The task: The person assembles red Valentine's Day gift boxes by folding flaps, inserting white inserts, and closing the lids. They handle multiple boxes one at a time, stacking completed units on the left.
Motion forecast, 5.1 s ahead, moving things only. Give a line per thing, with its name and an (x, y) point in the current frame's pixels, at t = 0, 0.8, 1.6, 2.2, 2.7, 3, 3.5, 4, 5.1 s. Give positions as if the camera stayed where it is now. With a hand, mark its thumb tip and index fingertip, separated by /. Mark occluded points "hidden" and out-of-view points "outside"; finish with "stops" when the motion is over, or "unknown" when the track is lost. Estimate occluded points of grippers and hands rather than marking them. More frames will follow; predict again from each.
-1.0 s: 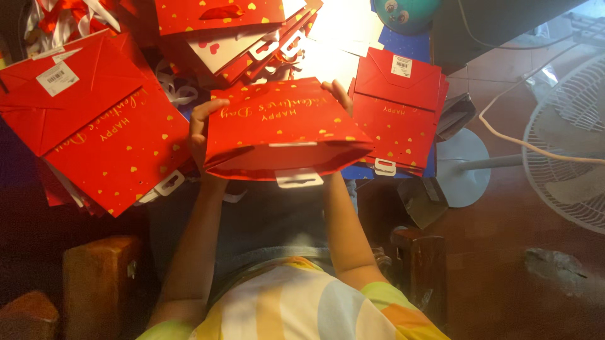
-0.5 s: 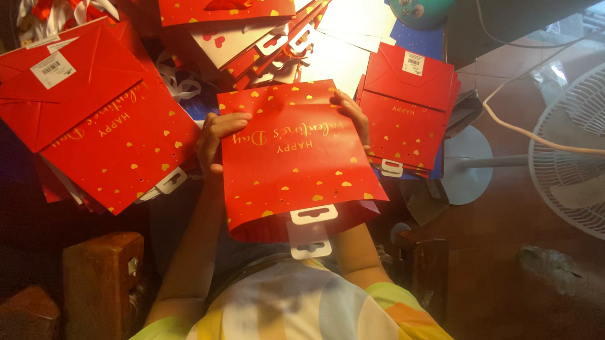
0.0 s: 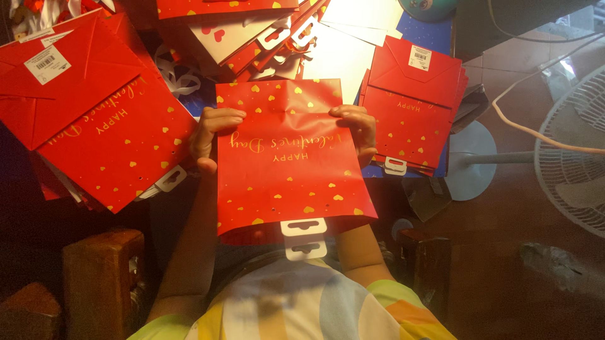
red Valentine's gift bag: (291, 159) (303, 173) (321, 170) (279, 172) (192, 177) (184, 110) (100, 93) (107, 103) (83, 113)
left hand: (201, 166)/(239, 122) (204, 164)/(206, 106) (236, 135)/(259, 163) (175, 149)/(225, 164) (49, 191)/(130, 185) (3, 197)/(78, 186) (154, 122)/(155, 107) (199, 114)/(182, 93) (202, 132)/(176, 103)
right hand: (378, 150)/(343, 118) (392, 136)/(357, 109) (393, 118)/(354, 129) (334, 136)/(318, 116) (291, 188)/(268, 157) (277, 140)/(259, 112) (220, 108)/(196, 82) (213, 127)/(195, 106) (276, 148)/(273, 131)

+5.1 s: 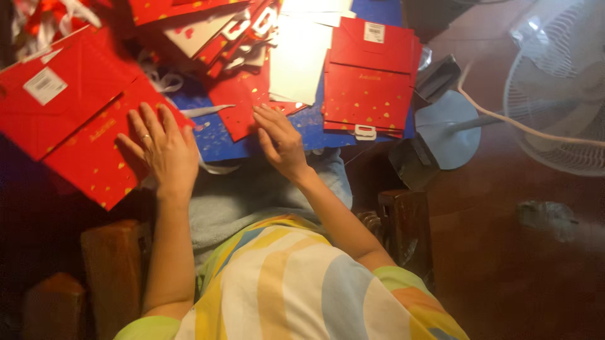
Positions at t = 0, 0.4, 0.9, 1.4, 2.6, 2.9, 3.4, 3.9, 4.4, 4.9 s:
red Valentine's gift bag: (369, 76) (369, 76) (368, 78) (372, 73) (297, 70) (269, 78) (237, 82) (218, 112) (207, 103) (220, 89)
white cardboard insert: (299, 60) (299, 60) (299, 60) (299, 60) (299, 60) (299, 60) (299, 60) (299, 60) (296, 49) outside
left hand: (194, 127)/(167, 104) (326, 133)/(331, 112) (343, 127)/(340, 116) (350, 118)/(348, 108) (253, 68)/(252, 73) (204, 26)/(207, 33) (143, 38)/(146, 30) (143, 87)/(163, 85) (172, 106)/(152, 83) (175, 120)/(149, 82)
right hand: (261, 130)/(255, 114) (339, 126)/(338, 109) (352, 128)/(357, 113) (370, 133)/(365, 122) (257, 104)/(259, 97) (249, 110)/(253, 106) (348, 16)/(329, 16) (313, 70)/(326, 85) (316, 70)/(328, 72) (373, 18)/(393, 14)

